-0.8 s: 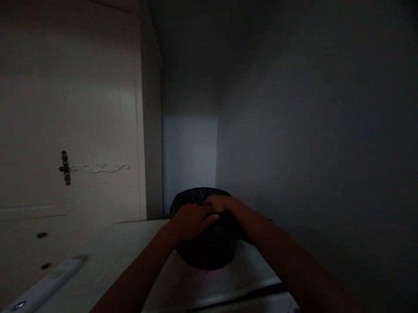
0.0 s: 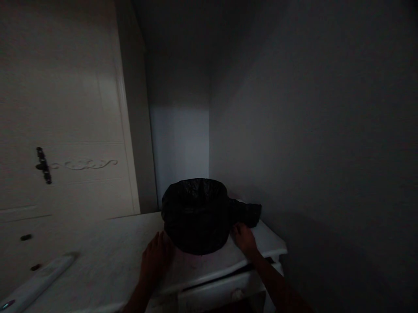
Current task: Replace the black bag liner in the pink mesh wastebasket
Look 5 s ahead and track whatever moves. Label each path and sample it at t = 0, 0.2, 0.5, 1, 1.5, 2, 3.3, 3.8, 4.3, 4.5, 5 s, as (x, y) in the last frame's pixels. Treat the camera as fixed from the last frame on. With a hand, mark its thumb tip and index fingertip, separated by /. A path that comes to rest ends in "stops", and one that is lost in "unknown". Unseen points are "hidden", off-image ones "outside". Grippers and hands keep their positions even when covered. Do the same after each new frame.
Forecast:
left hand: (167, 245)/(166, 235) (168, 244)/(165, 233) (169, 245)/(169, 246) stops

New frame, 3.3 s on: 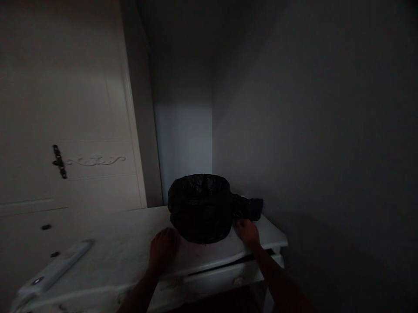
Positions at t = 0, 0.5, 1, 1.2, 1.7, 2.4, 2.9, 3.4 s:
left hand: (174, 236)/(174, 237) (174, 236)/(174, 236) (175, 236)/(173, 237) (175, 236)/(173, 236) (174, 236)/(173, 237) (175, 236)/(174, 225) (175, 234)/(164, 221) (174, 237)/(173, 233)

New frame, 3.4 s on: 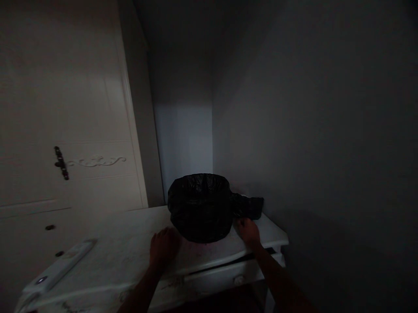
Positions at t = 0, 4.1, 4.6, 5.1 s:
black plastic bag liner: (200, 209) (99, 183) (119, 225) (113, 229)
black plastic bag with handles: (248, 206) (248, 206) (245, 208) (248, 195)
left hand: (175, 237)/(173, 232) (11, 204)/(22, 207) (79, 251)/(68, 255) (144, 235)/(139, 222)
right hand: (238, 221)/(236, 224) (216, 154)/(214, 154) (234, 201)/(237, 192) unknown

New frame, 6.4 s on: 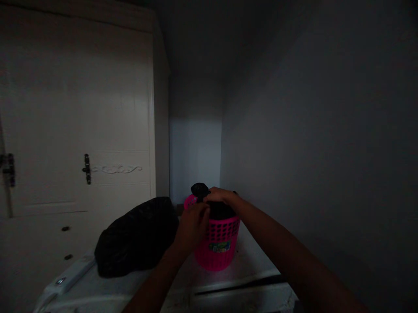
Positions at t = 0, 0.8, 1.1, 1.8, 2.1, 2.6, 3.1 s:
black plastic bag with handles: (217, 208) (218, 211) (214, 205) (216, 206) (216, 203) (217, 198) (224, 215)
left hand: (208, 210)/(211, 207) (203, 201)/(201, 196) (197, 199)/(200, 194) (199, 194)/(202, 188) (197, 193)/(200, 187) (194, 181)/(192, 180) (166, 213)/(166, 202)
right hand: (203, 204)/(206, 201) (212, 192)/(211, 194) (214, 189)/(207, 187) (211, 196)/(209, 190) (221, 190)/(218, 186) (233, 181)/(233, 174) (266, 219)/(252, 202)

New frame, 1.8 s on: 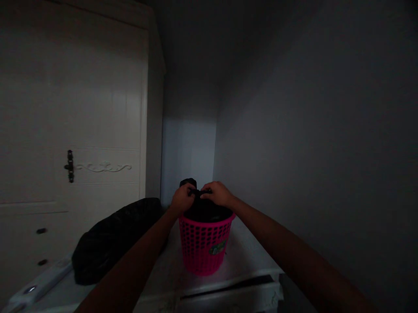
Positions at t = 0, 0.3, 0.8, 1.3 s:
black plastic bag with handles: (206, 207) (207, 204) (206, 199) (213, 216)
left hand: (190, 195)/(193, 189) (188, 194)/(192, 188) (185, 181)/(183, 181) (154, 214)/(155, 203)
right hand: (202, 197)/(200, 191) (213, 191)/(210, 187) (224, 182)/(224, 176) (255, 221)/(242, 204)

